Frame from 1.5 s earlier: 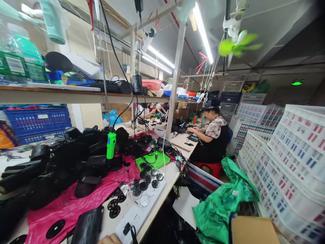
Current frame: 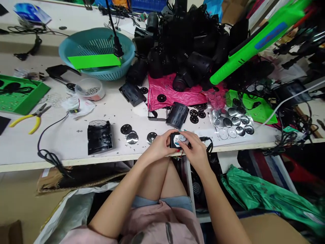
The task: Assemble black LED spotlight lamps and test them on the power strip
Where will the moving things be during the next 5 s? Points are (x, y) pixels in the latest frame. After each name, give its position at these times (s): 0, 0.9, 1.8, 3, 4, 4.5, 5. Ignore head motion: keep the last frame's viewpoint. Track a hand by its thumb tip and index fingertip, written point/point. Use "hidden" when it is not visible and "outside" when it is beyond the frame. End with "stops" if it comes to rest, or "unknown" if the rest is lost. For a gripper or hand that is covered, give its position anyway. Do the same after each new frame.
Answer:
right hand: (180, 141)/(179, 132) (190, 155)/(188, 149) (193, 141)/(190, 134) (188, 143)/(181, 132) (182, 142)/(187, 131) (182, 141)/(179, 133) (184, 142)/(178, 133)

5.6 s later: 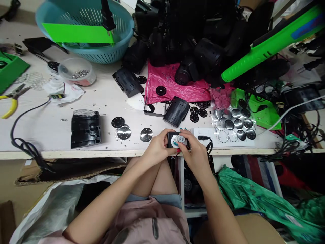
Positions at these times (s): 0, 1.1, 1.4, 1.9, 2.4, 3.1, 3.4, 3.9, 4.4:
right hand: (179, 142)/(178, 135) (183, 143)/(183, 131) (183, 143)/(180, 131) (184, 143)/(177, 131) (185, 143)/(180, 132) (188, 145)/(185, 134) (184, 143)/(178, 134) (184, 142)/(179, 135) (180, 143)/(175, 131)

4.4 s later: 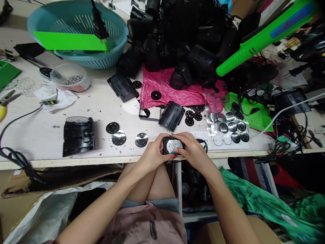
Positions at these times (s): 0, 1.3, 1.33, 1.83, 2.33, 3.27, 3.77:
green electric screwdriver: (264, 38) (281, 114) (283, 115) (257, 133) (266, 146) (232, 127) hidden
left hand: (174, 155)/(171, 138) (174, 156)/(172, 137) (175, 156)/(175, 137) (176, 149)/(179, 139) (175, 148)/(180, 138) (174, 148)/(180, 139) (175, 149)/(179, 141)
right hand: (176, 149)/(171, 137) (239, 107)/(231, 93) (240, 107)/(233, 96) (270, 139)/(219, 122) (292, 141)/(250, 123) (226, 142)/(189, 121) unknown

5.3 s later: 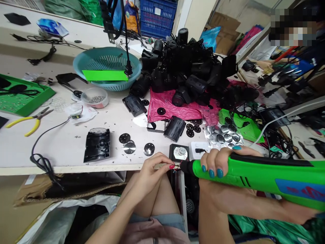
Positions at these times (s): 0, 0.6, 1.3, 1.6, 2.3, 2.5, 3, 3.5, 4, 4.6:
green electric screwdriver: hidden (269, 177) (236, 144) (235, 121) (234, 67) (234, 67) (234, 67) (241, 137) (235, 142) (230, 143)
left hand: (173, 166)/(175, 167) (184, 171)/(184, 163) (181, 162)/(181, 143) (180, 162)/(180, 144) (174, 162)/(179, 145) stops

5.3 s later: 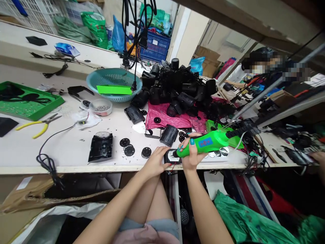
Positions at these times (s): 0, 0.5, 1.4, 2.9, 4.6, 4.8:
white LED board with wires: (173, 157) (173, 156) (175, 155) (181, 180) (176, 153) (175, 151)
green electric screwdriver: (203, 144) (202, 141) (214, 109) (214, 109) (212, 112) (218, 122)
left hand: (170, 164)/(173, 148) (170, 164)/(173, 148) (170, 164)/(174, 148) (173, 162)/(175, 147) (177, 154)/(178, 148) (178, 155)/(179, 149)
right hand: (193, 139)/(193, 136) (188, 136)/(188, 135) (178, 151)/(185, 143) (179, 180)/(176, 173) (204, 107)/(206, 106) (212, 114)/(210, 108)

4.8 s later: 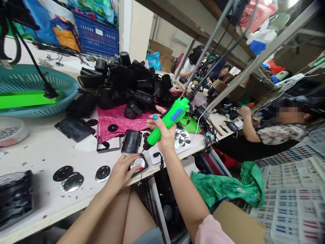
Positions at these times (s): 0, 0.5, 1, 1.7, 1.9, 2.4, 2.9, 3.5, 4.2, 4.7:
black rectangular lamp housing: (138, 163) (138, 169) (137, 169) (134, 167) (133, 169) (136, 169) stops
white LED board with wires: (138, 163) (136, 168) (136, 169) (133, 168) (132, 169) (136, 168) stops
green electric screwdriver: (168, 122) (159, 138) (155, 145) (144, 149) (150, 150) (180, 149) (168, 148) (170, 147) (165, 168) (183, 167)
left hand: (140, 166)/(142, 159) (141, 170)/(142, 161) (141, 172)/(141, 162) (139, 170)/(142, 162) (136, 171)/(137, 158) (125, 171)/(130, 167) (134, 170)/(138, 160) (127, 166)/(131, 162) (135, 195)/(138, 192) (138, 186)/(135, 169)
right hand: (156, 117)/(156, 110) (153, 146)/(143, 137) (156, 149)/(140, 138) (144, 154)/(132, 145) (156, 154)/(141, 144) (191, 158)/(163, 143) (173, 154)/(156, 143) (177, 155)/(159, 141) (185, 169)/(152, 160) (195, 176)/(167, 162)

